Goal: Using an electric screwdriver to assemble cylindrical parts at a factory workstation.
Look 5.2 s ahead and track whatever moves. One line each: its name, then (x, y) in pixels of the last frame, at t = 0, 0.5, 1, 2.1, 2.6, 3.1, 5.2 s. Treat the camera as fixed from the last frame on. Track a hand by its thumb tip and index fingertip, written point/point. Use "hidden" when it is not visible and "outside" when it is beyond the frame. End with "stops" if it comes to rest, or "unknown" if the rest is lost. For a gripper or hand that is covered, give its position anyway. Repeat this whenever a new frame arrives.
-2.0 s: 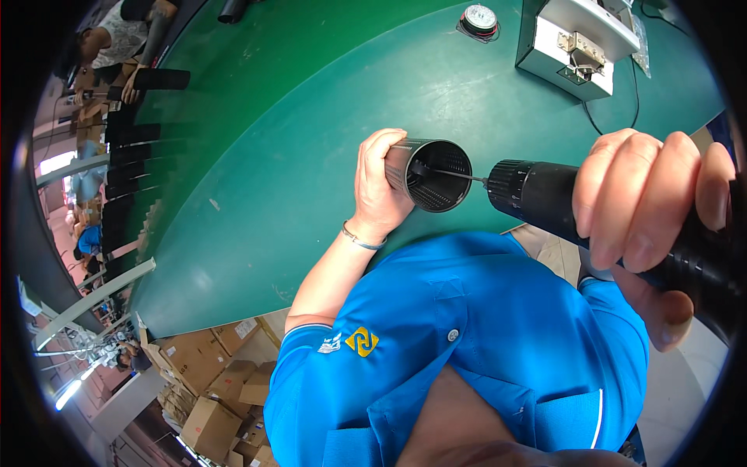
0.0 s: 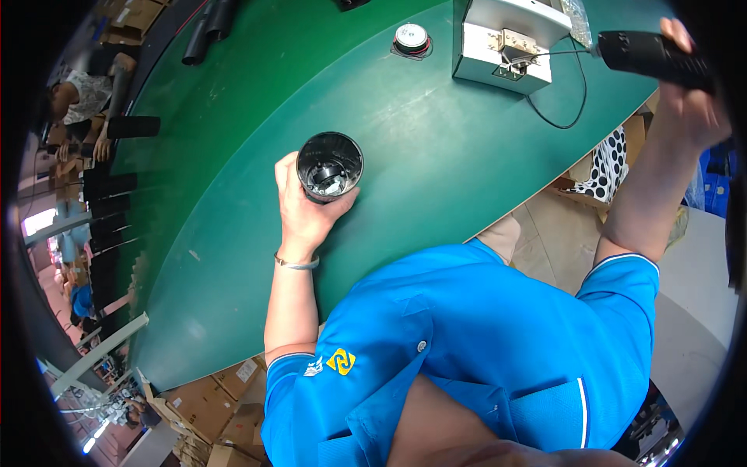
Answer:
black electric screwdriver: hidden hidden (514, 205) hidden hidden (563, 223) (638, 169)
black slotted cylindrical housing: (329, 168) (369, 191) (380, 194) (332, 171) (371, 190) (383, 198) (331, 163)
left hand: (348, 196)/(314, 150) (378, 194)/(337, 161) (382, 190)/(347, 164) (359, 188)/(335, 155) (376, 194)/(336, 161) (385, 193)/(347, 166) (367, 194)/(333, 159)

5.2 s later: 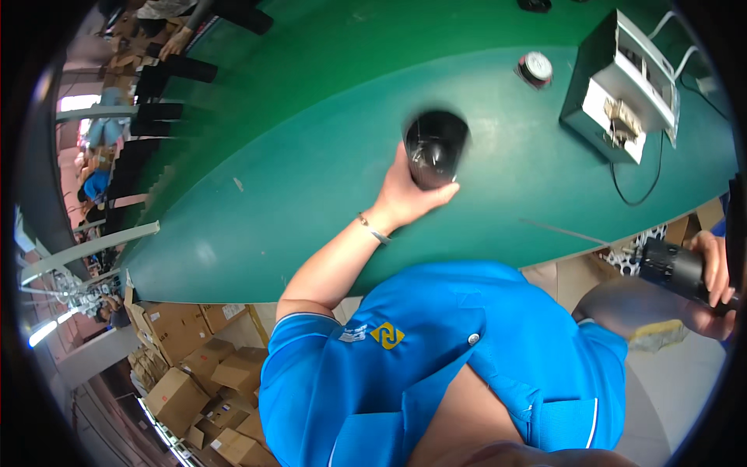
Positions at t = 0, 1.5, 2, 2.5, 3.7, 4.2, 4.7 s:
black electric screwdriver: (683, 270) (717, 187) (688, 218) (619, 269) hidden hidden (636, 281)
black slotted cylindrical housing: (434, 148) outside hidden hidden hidden hidden hidden
black slotted cylindrical housing: hidden (328, 39) (453, 189) (465, 199) (445, 151) (465, 198) (471, 201)
left hand: (452, 190)/(430, 144) (363, 55)/(346, 36) (448, 191)/(436, 149) (459, 198)/(449, 159) (439, 181)/(436, 127) (461, 198)/(451, 155) (466, 195)/(453, 160)

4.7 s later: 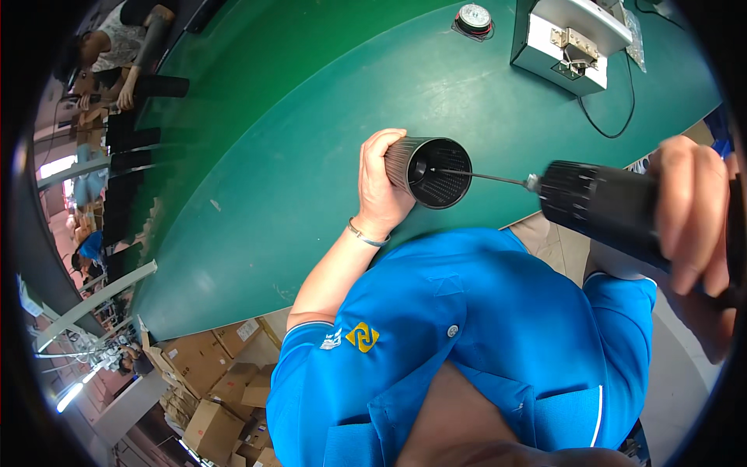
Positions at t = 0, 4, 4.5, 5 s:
black slotted cylindrical housing: (430, 170) (373, 157) (373, 157) (422, 166)
left hand: (425, 166)/(397, 134) (402, 206)/(386, 192) (398, 223)/(329, 102) (423, 175)/(399, 129)

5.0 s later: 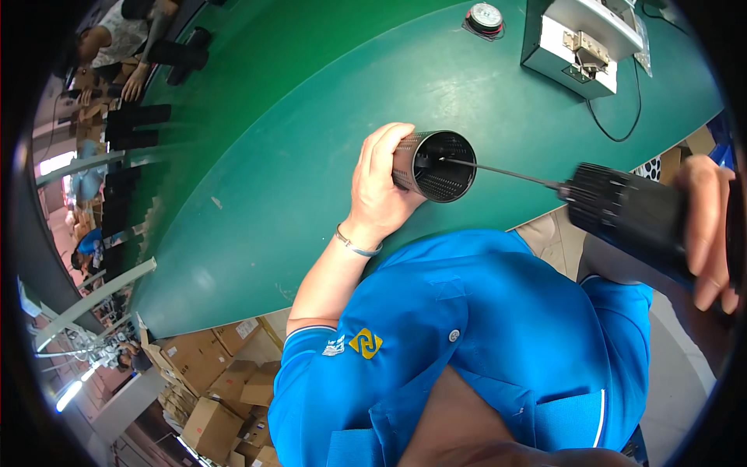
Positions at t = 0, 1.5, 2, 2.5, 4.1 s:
black electric screwdriver: hidden hidden hidden (638, 220) (682, 206)
black slotted cylindrical housing: (434, 165) (423, 132) (426, 170) (435, 175) (401, 152)
left hand: (433, 174)/(412, 126) (411, 162)/(402, 102) (431, 170)/(410, 132) (429, 168)/(404, 135) (420, 165)/(381, 118)

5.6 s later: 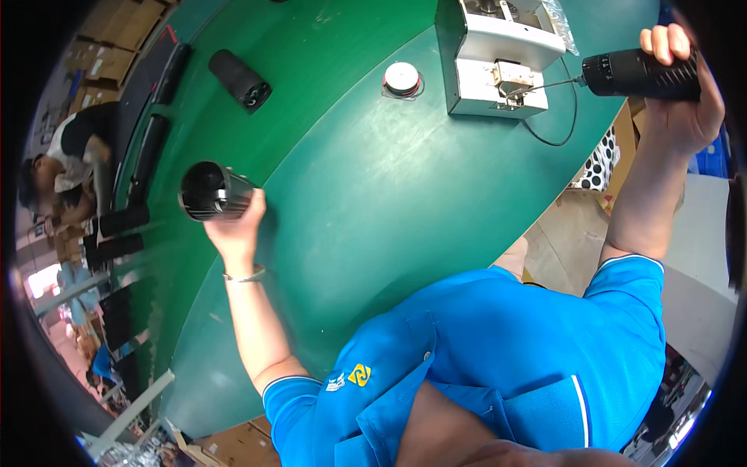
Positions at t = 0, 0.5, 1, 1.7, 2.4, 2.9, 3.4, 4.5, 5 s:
black electric screwdriver: (636, 74) (620, 144) (556, 267) (498, 314) hidden hidden (564, 285) hidden hidden
black slotted cylindrical housing: (217, 193) (384, 262) (391, 248) (388, 253) (354, 227) (391, 256) (404, 244) (354, 212) (394, 241)
left hand: (260, 191)/(231, 171) (384, 254)/(345, 233) (389, 250)/(355, 228) (390, 251)/(354, 232) (365, 248)/(329, 210) (394, 252)/(347, 220) (399, 244)/(368, 224) (372, 249)/(342, 205) (407, 250)/(355, 211)

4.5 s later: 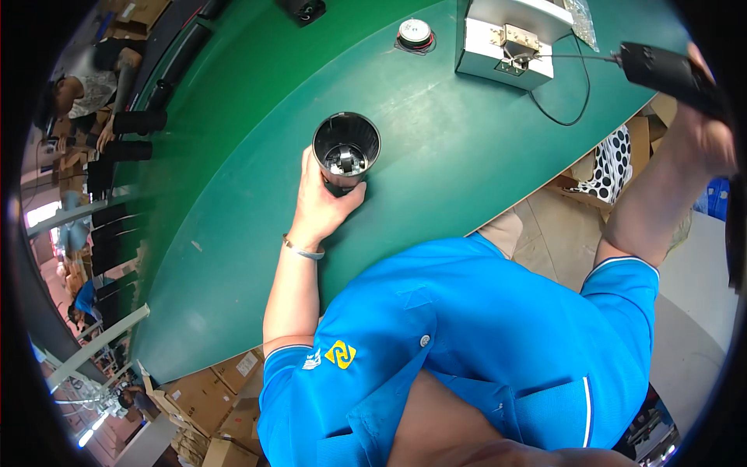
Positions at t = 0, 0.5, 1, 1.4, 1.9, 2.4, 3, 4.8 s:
black electric screwdriver: hidden hidden (551, 200) (502, 195) (464, 186) (512, 192) (494, 182) hidden
black slotted cylindrical housing: (345, 152) (379, 183) (394, 190) (394, 191) (391, 186) (389, 187) (390, 188) (318, 200)
left hand: (358, 193)/(336, 143) (392, 198)/(344, 144) (388, 191)/(358, 156) (389, 189)/(358, 157) (391, 192)/(358, 156) (388, 190)/(356, 157) (389, 190)/(355, 156) (353, 229)/(334, 223)

